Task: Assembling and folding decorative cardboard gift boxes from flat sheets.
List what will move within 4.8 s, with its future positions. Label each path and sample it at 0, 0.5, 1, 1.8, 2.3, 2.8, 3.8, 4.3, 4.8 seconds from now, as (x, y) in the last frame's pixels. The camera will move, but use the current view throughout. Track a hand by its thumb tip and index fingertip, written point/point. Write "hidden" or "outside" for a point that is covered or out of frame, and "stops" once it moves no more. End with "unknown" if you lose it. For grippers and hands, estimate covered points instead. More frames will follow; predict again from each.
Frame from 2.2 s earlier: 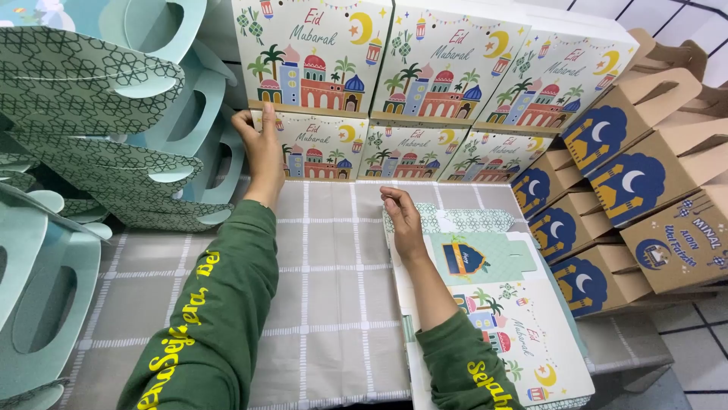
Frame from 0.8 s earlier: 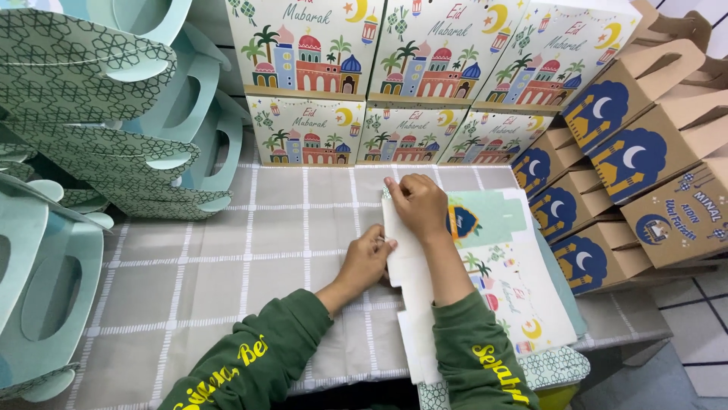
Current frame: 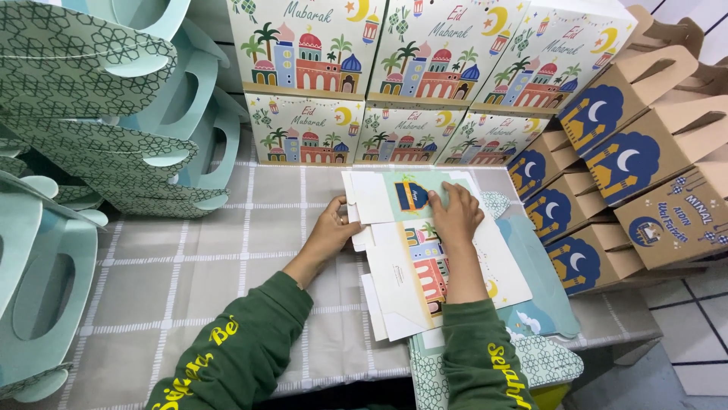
white Eid Mubarak gift box with mint side panel: (438, 253) (444, 247) (453, 257) (467, 279) (465, 265) (438, 262) (381, 219) (390, 181) (340, 197)
flat white Eid Mubarak box sheet: hidden (372, 299) (375, 305) (391, 263) (394, 268) (484, 289) stops
left hand: (366, 225)/(358, 199) (373, 239)/(375, 220) (379, 243)/(379, 215) (380, 240)/(375, 213) (376, 235)/(369, 208) (374, 239)/(370, 199) (295, 182)/(317, 179) (252, 202)/(308, 164) (265, 195)/(273, 172)
right hand: (431, 192)/(443, 185) (412, 185)/(434, 155) (423, 186)/(438, 171) (425, 208)/(423, 169) (430, 188)/(415, 174) (357, 207)/(358, 189) (440, 196)/(448, 184) (458, 191)/(471, 177) (459, 187)/(481, 170)

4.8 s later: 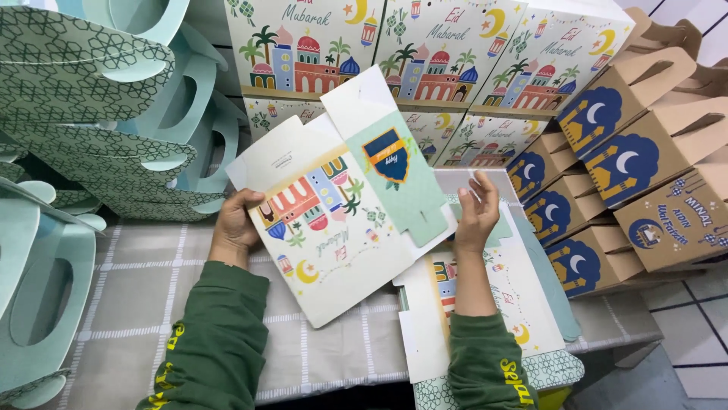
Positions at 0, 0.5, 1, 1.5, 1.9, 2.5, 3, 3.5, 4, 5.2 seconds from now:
white Eid Mubarak gift box with mint side panel: (339, 199) (361, 205) (366, 203) (366, 203) (368, 207) (359, 205) (383, 213) (368, 218) (362, 222) (360, 228)
left hand: (264, 197)/(273, 174) (309, 210)/(308, 196) (314, 193)/(314, 194) (288, 184)/(318, 189) (318, 206)/(326, 204) (273, 183)/(329, 185) (323, 211)/(316, 169) (312, 201)/(303, 179) (307, 199)/(306, 194) (307, 212)/(303, 188)
right hand: (459, 190)/(480, 173) (440, 184)/(430, 198) (452, 181)/(429, 203) (460, 186)/(426, 179) (451, 184)/(427, 177) (448, 183)/(427, 193) (450, 187)/(413, 181) (425, 214)/(429, 192) (420, 187)/(421, 197) (412, 224)/(418, 195)

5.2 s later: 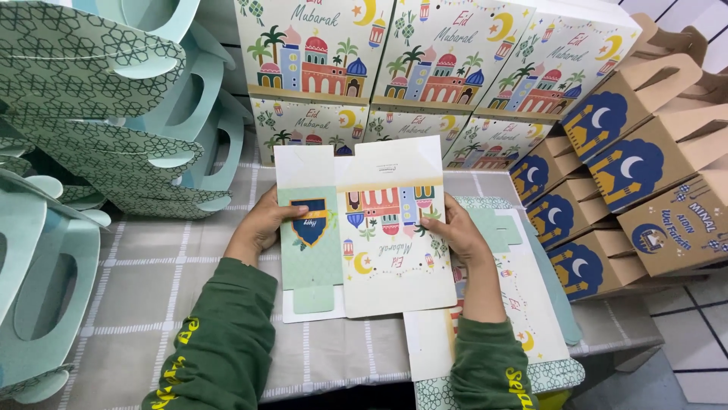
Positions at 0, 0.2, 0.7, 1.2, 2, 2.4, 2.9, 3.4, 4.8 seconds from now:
white Eid Mubarak gift box with mint side panel: (364, 228) (361, 235) (384, 203) (379, 230) (371, 151) (377, 225) (379, 218) (359, 248) (337, 251)
left hand: (310, 212)/(307, 188) (312, 213)/(306, 191) (314, 231)/(319, 207) (312, 231)/(314, 222) (338, 225)/(345, 215) (315, 231)/(320, 222) (323, 223)/(319, 214) (321, 229)/(325, 220) (337, 212)/(325, 188)
right hand: (416, 224)/(422, 195) (419, 210)/(425, 187) (459, 187)/(463, 189) (456, 196)/(465, 190) (455, 192)/(453, 171) (501, 203)/(470, 176) (437, 192)/(465, 182) (427, 197)/(435, 197) (403, 246)/(412, 252)

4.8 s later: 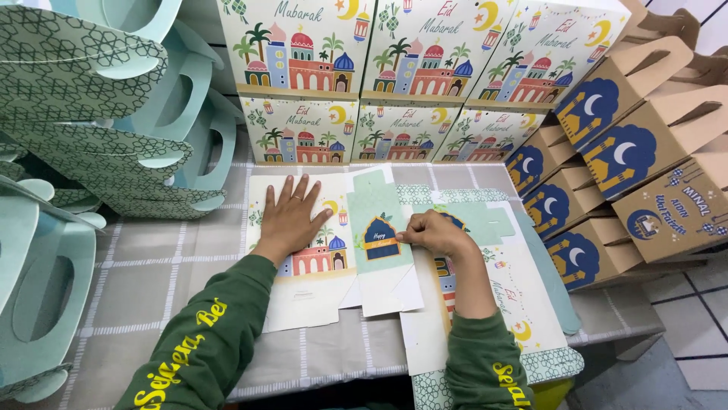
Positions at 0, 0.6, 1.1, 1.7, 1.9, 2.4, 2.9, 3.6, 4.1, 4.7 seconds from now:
white Eid Mubarak gift box with mint side panel: (332, 248) (330, 245) (312, 243) (304, 246) (304, 247) (305, 234) (303, 237) (309, 238) (313, 237) (347, 235)
left hand: (330, 209)/(317, 186) (385, 250)/(384, 221) (357, 248)/(354, 216) (351, 263)/(354, 229) (353, 265)/(363, 231) (368, 220)/(360, 196) (382, 283)/(383, 255) (298, 206)/(283, 185) (305, 214)/(297, 191) (314, 216)/(313, 189)
right hand: (398, 241)/(407, 247) (398, 196)/(396, 198) (375, 218)/(381, 185) (378, 216)/(374, 188) (376, 204)/(377, 184) (374, 206)/(371, 191) (369, 212)/(370, 193) (370, 209)/(370, 189) (358, 215)/(364, 179) (412, 205)/(408, 160)

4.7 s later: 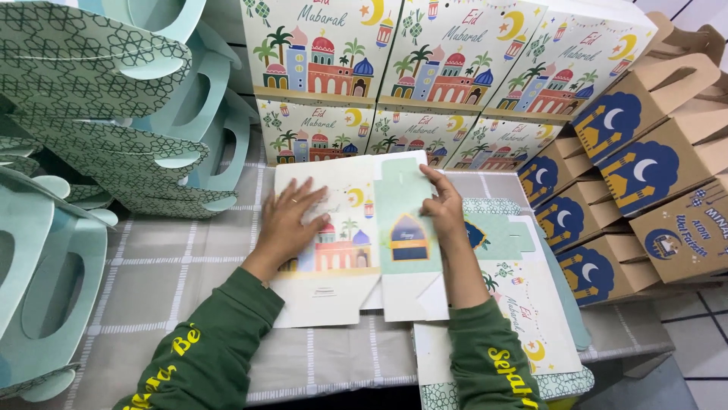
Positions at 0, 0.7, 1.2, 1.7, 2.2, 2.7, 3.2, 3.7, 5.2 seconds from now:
white Eid Mubarak gift box with mint side panel: (358, 239) (357, 239) (350, 234) (353, 235) (332, 224) (334, 222) (340, 222) (350, 226) (379, 206)
left hand: (327, 219)/(326, 191) (291, 191)/(281, 166) (278, 180)/(284, 159) (286, 186)/(328, 183) (276, 188)/(266, 154) (278, 180)/(263, 151) (279, 178)/(270, 155) (265, 174)/(259, 166) (268, 237)/(303, 160)
right hand: (424, 212)/(423, 166) (425, 186)/(429, 175) (421, 185)/(423, 169) (392, 211)/(411, 160) (376, 219)/(387, 169) (382, 210)/(396, 172) (386, 225)/(377, 193) (398, 218)/(392, 192) (423, 203)/(443, 180)

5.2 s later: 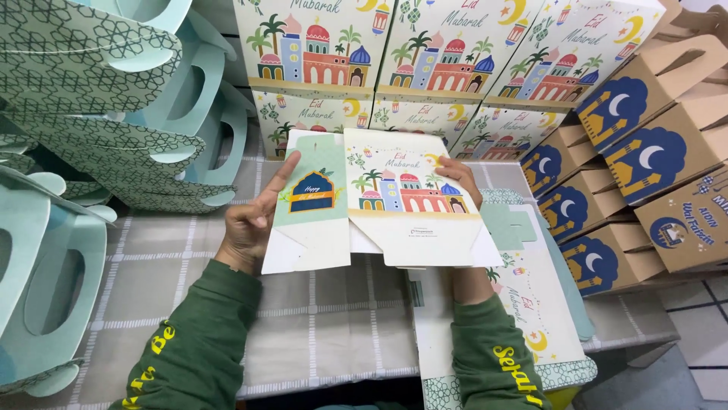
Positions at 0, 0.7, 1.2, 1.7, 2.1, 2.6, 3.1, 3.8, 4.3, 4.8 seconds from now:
white Eid Mubarak gift box with mint side panel: (378, 199) (364, 185) (370, 188) (367, 186) (364, 188) (359, 176) (369, 184) (358, 186) (352, 186) (357, 173)
left hand: (265, 233)/(300, 154) (285, 187)/(269, 151) (286, 208)/(294, 168) (289, 212)/(281, 159) (309, 221)/(290, 196) (309, 206)/(251, 179) (299, 223)/(289, 175) (295, 214)/(298, 184) (293, 195)/(279, 165) (294, 169)/(304, 113)
right hand: (423, 195)/(443, 172) (460, 193)/(484, 153) (461, 187)/(453, 145) (456, 189)/(440, 144) (453, 194)/(436, 146) (398, 217)/(453, 159) (401, 204)/(418, 202) (391, 213)/(413, 209) (401, 203)/(413, 211) (394, 178)/(434, 170)

